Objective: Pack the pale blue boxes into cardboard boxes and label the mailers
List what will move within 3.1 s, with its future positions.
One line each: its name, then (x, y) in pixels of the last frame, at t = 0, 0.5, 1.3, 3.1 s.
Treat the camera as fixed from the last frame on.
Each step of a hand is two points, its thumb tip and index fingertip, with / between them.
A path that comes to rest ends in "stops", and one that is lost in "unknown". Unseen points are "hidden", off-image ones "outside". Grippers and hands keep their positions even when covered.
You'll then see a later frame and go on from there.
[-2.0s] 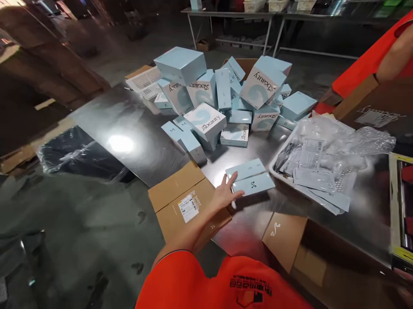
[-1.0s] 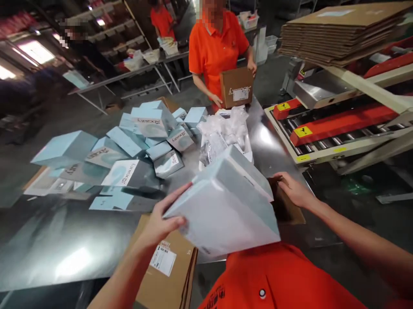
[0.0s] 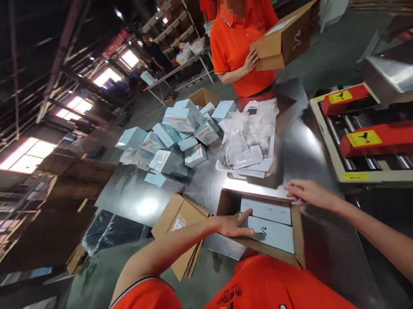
brown cardboard box: (259, 227) (261, 221) (261, 221) (289, 210)
bubble-wrapped item: hidden (264, 127) (240, 194) hidden
flat white sachet: hidden (236, 145) (215, 148) hidden
left hand: (255, 236)/(249, 212) (247, 167)/(245, 156) (206, 155)/(208, 158) (266, 207)/(258, 201)
right hand: (284, 181)/(283, 188) (260, 134)/(263, 133) (244, 185)/(242, 178) (297, 211)/(306, 198)

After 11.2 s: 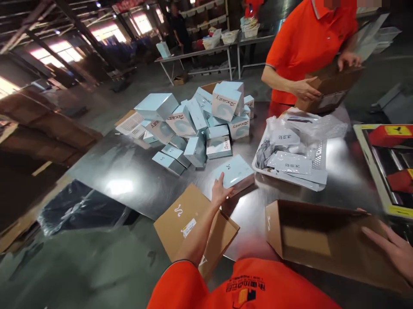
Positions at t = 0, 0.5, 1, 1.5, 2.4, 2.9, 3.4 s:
brown cardboard box: (332, 242) (331, 244) (330, 247) (328, 249) (328, 249) (328, 249) (336, 257)
pair of pale blue boxes: (234, 176) (315, 223) (325, 241) (320, 246) stops
flat white sachet: (290, 164) (290, 164) (290, 164) (289, 164) (362, 183) (328, 238) (338, 248)
bubble-wrapped item: hidden hidden hidden (286, 150) (291, 151) (307, 232) (293, 245)
left hand: (231, 186)/(221, 173) (293, 240)/(278, 196) (331, 257)/(304, 228) (286, 155)/(283, 155) (287, 155)/(276, 145) (291, 256)/(291, 263) (285, 249)/(271, 232)

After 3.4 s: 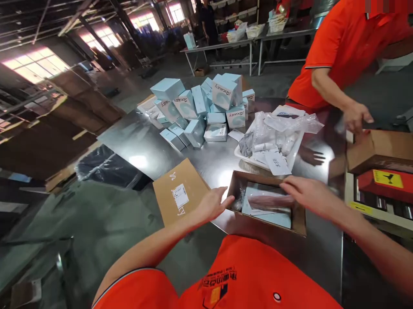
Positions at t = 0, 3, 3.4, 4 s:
brown cardboard box: (181, 194) (183, 178) (234, 196) (265, 216)
left hand: (232, 195)/(229, 187) (157, 204)/(157, 201) (184, 216)/(193, 215) (235, 207)/(234, 198)
right hand: (285, 187)/(289, 193) (215, 150)/(218, 139) (262, 155)/(274, 139) (286, 209)/(286, 196)

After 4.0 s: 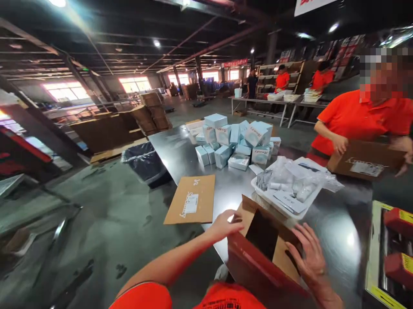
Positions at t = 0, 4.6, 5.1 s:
brown cardboard box: (265, 253) (261, 219) (261, 219)
pair of pale blue boxes: (205, 155) (196, 152) (197, 152)
left hand: (241, 224)/(241, 217) (196, 161)/(187, 153) (195, 158)/(187, 153)

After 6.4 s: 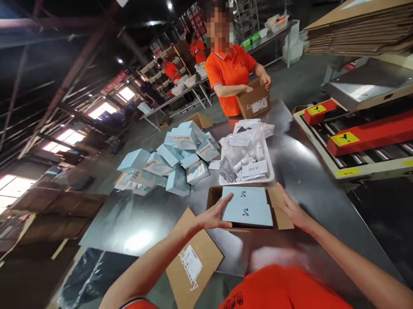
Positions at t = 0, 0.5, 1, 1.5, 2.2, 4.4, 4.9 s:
brown cardboard box: (248, 209) (252, 219) (252, 219) (252, 219) (252, 219) (303, 172) (313, 120)
pair of pale blue boxes: (247, 206) (252, 216) (252, 216) (252, 216) (252, 216) hidden hidden
flat white sachet: (254, 169) (246, 170) (249, 165) (248, 215) (233, 226) hidden hidden
bubble-wrapped item: hidden hidden (234, 155) (225, 157) (213, 208) hidden hidden
left hand: (232, 226)/(229, 193) (242, 194)/(239, 202) (242, 167)/(238, 163) (224, 166)/(223, 166) (222, 220)/(221, 208) (270, 218)/(268, 213) (231, 234)/(231, 232)
right hand: (276, 201)/(275, 182) (254, 174)/(248, 170) (258, 163)/(254, 165) (256, 209)/(253, 209) (217, 218)/(220, 214) (300, 197)/(287, 187) (285, 123)/(290, 124)

